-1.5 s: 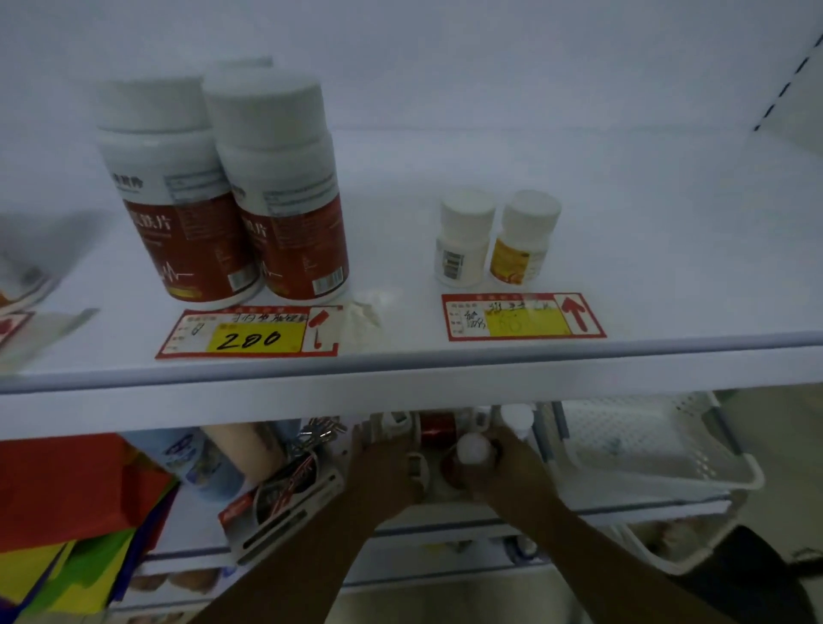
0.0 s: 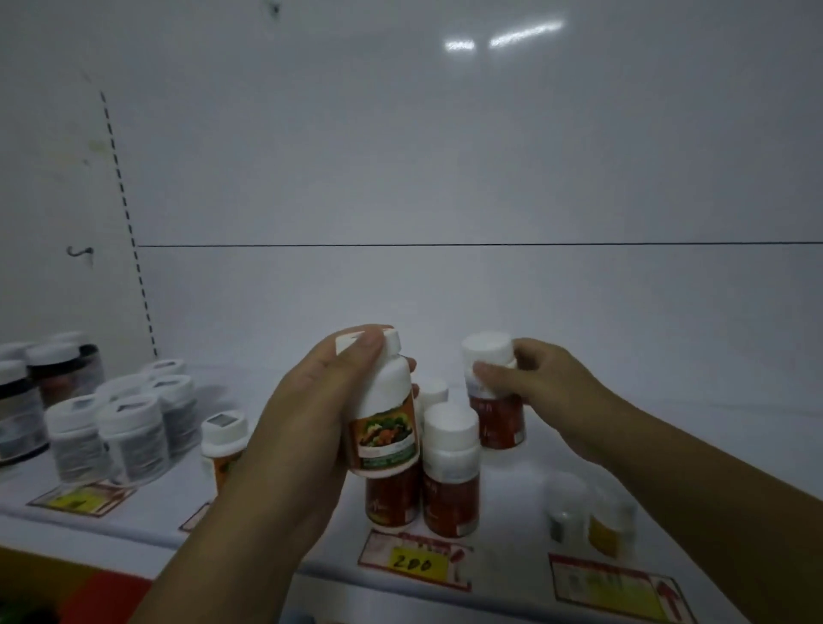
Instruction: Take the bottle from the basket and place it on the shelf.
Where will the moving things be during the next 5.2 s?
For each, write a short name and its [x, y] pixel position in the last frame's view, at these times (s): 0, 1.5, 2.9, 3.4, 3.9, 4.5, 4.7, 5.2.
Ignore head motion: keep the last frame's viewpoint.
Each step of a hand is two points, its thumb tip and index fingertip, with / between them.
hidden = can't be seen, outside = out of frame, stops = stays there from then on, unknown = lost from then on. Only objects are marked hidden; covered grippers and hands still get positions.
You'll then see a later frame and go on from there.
white bottle with orange and green label: [379, 405] [256, 400] hidden hidden [254, 408] stops
white bottle with orange and green label: outside outside outside outside outside outside [320, 571] [295, 353]
white bottle with red label: [494, 390] hidden [477, 440] stops
white bottle with red label: outside outside outside outside outside outside outside [323, 301]
left hand: [374, 354]/[405, 336] [254, 402]/[276, 400] outside outside outside outside [316, 537]/[359, 480] [300, 327]/[301, 324]
right hand: [475, 363]/[476, 353] [259, 407]/[262, 396] outside outside outside outside [410, 588]/[386, 479] [341, 231]/[348, 231]

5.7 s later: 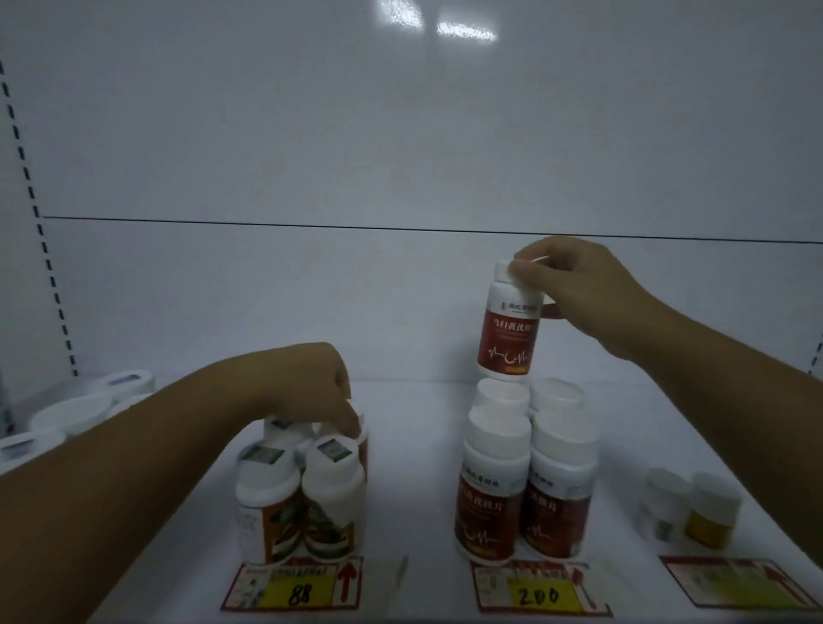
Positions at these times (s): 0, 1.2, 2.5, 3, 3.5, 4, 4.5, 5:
white bottle with orange and green label: outside outside outside outside [577, 406] [468, 341] [498, 310] [296, 390]
white bottle with red label: [512, 322] [497, 372] stops
white bottle with red label: outside outside outside outside [600, 278] [525, 362] [478, 385] [478, 385]
left hand: [364, 428]/[343, 416] outside outside outside [578, 339]/[553, 305] [485, 303]/[472, 294] [516, 268]/[473, 263] [319, 372]/[296, 360]
right hand: [506, 265]/[506, 267] outside outside unknown

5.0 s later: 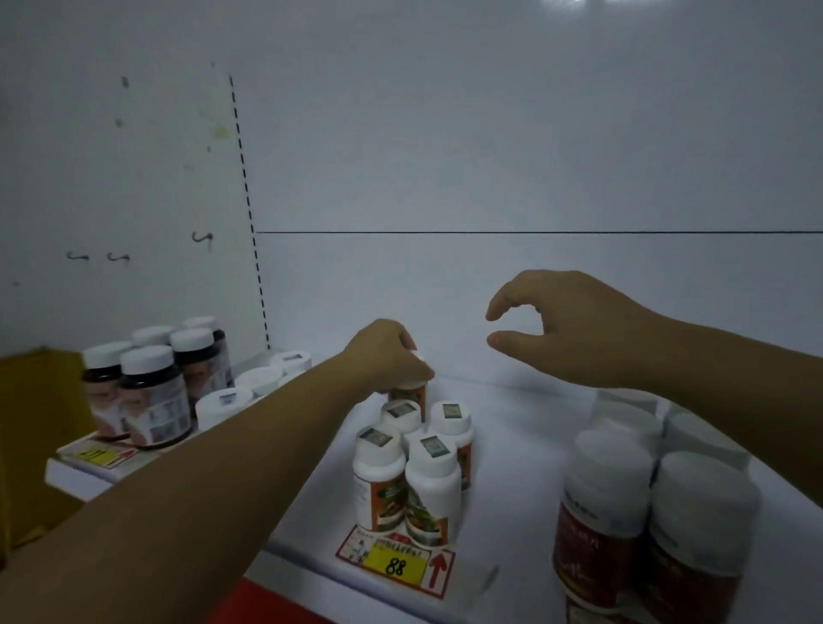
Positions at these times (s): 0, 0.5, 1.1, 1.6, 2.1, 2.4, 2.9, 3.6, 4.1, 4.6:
left hand: [433, 370]/[414, 357] [465, 332]/[467, 322] outside outside outside outside unknown
right hand: [484, 333]/[481, 313] [712, 383]/[685, 326] unknown

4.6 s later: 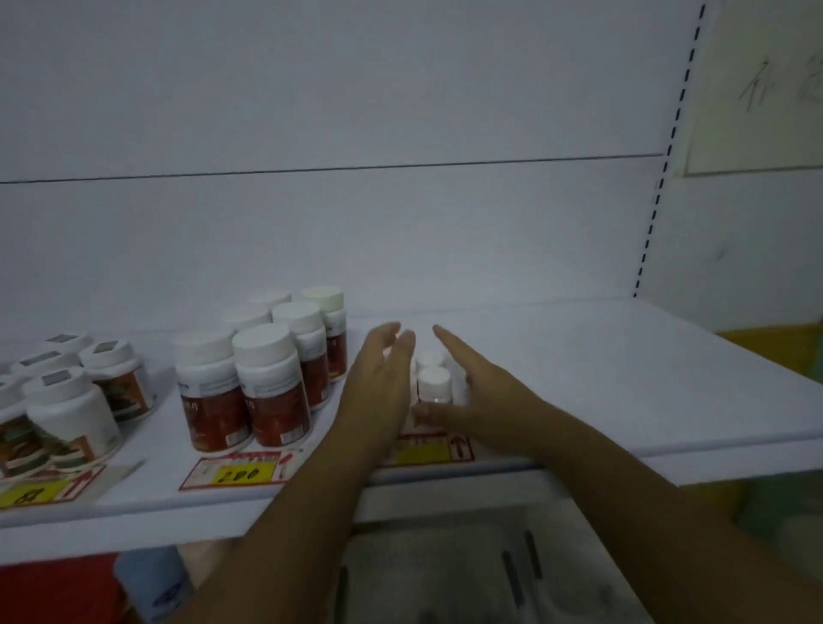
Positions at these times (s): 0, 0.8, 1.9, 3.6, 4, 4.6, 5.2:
small white bottle with yellow label: [390, 352] [401, 367] stops
small white bottle with yellow label: hidden hidden [457, 621] [405, 351] stops
small white bottle with yellow label: hidden hidden outside [434, 349] stops
left hand: [404, 328]/[406, 317] [454, 620]/[454, 598] outside/[469, 602] [393, 316]/[408, 329] [408, 323]/[423, 338] [419, 312]/[428, 327] [159, 311]/[181, 298]
right hand: [408, 406]/[432, 323] [497, 623]/[486, 593] outside/[499, 598] [444, 331]/[429, 327] [441, 332]/[439, 322] [454, 318]/[443, 320] [335, 275]/[350, 268]

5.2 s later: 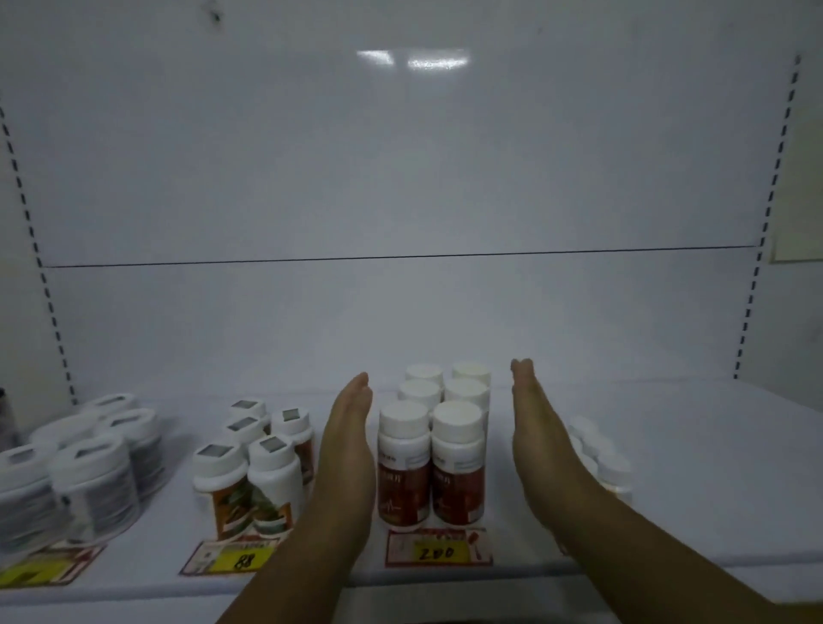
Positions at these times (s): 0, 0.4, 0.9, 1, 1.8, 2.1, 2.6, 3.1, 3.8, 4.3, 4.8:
left hand: [369, 385]/[376, 373] [388, 392]/[436, 397] [372, 385]/[377, 365] [354, 387]/[349, 344] [241, 417]/[283, 414] [241, 412]/[289, 424] [114, 427]/[143, 370] [33, 402]/[86, 405] [66, 409]/[125, 414] unknown
right hand: [528, 359]/[515, 350] [498, 367]/[440, 384] [536, 315]/[516, 308] [526, 274]/[504, 251] [266, 420]/[308, 404] [273, 418]/[276, 434] [281, 372]/[303, 333] [101, 435]/[145, 411] [65, 433]/[76, 415] unknown

